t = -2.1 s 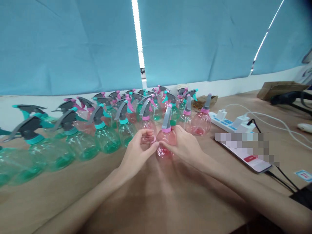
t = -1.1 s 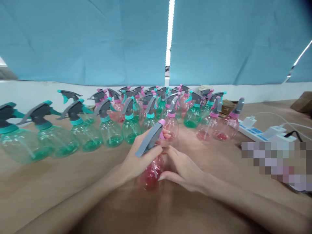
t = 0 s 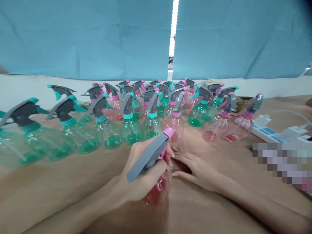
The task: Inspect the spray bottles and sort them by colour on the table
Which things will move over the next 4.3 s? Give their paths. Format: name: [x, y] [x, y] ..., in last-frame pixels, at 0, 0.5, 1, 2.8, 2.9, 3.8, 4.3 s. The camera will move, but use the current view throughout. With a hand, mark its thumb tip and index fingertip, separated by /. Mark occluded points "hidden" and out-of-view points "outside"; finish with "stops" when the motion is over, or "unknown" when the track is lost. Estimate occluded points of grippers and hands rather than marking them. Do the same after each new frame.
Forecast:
pink spray bottle with grey trigger head: [156, 175] [156, 170] [156, 168] [155, 167] [155, 167] stops
left hand: [166, 162]/[172, 160] [169, 156]/[177, 138] [168, 162]/[178, 135] [163, 161]/[171, 152] unknown

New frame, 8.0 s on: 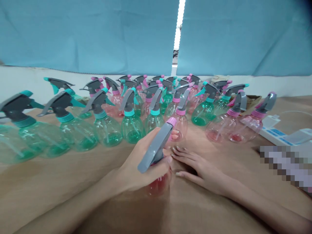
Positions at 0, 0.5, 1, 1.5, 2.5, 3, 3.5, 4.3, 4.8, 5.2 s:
pink spray bottle with grey trigger head: [158, 164] [159, 164] [158, 167] [158, 164] [158, 163] [158, 163] [161, 167] [165, 174] [192, 172] [220, 155]
left hand: [167, 158]/[167, 152] [166, 155]/[168, 148] [166, 155]/[165, 154] [166, 152]/[163, 149] [168, 150]/[168, 136] [167, 150]/[168, 137] unknown
right hand: [178, 176]/[171, 154] [179, 176]/[171, 154] [179, 176]/[171, 154] [178, 176]/[171, 154] [178, 176]/[171, 154] [178, 177]/[171, 154] [178, 176]/[171, 154] [181, 191]/[171, 157] [184, 209]/[183, 165] [204, 177]/[204, 141]

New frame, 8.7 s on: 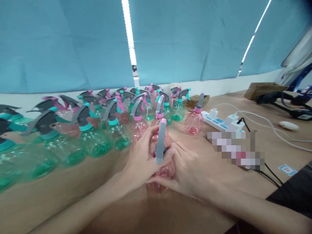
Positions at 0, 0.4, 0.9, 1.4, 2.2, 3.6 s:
pink spray bottle with grey trigger head: [162, 162] [118, 177] [93, 180] [90, 179] [96, 173] [95, 171]
left hand: [172, 150]/[166, 131] [125, 156]/[123, 155] [106, 160]/[110, 156] [103, 161]/[103, 164] [107, 154]/[109, 151] [106, 156]/[109, 148]
right hand: [149, 177]/[161, 160] [113, 213]/[128, 174] [134, 185]/[130, 164] [135, 184]/[131, 162] [137, 184]/[133, 163] [137, 181]/[134, 163]

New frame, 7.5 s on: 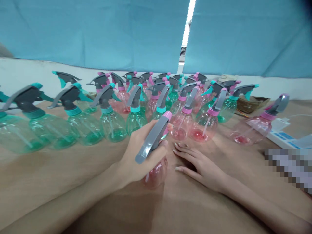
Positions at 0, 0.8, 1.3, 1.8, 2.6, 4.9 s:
pink spray bottle with grey trigger head: [154, 156] [154, 156] [154, 159] [154, 158] [154, 157] [250, 163]
left hand: [165, 141]/[160, 144] [165, 142]/[160, 144] [161, 147]/[154, 147] unknown
right hand: [178, 170]/[173, 151] [178, 169]/[173, 151] [178, 169]/[172, 151] [178, 169]/[173, 151] [178, 169]/[173, 151] [233, 182]/[234, 145]

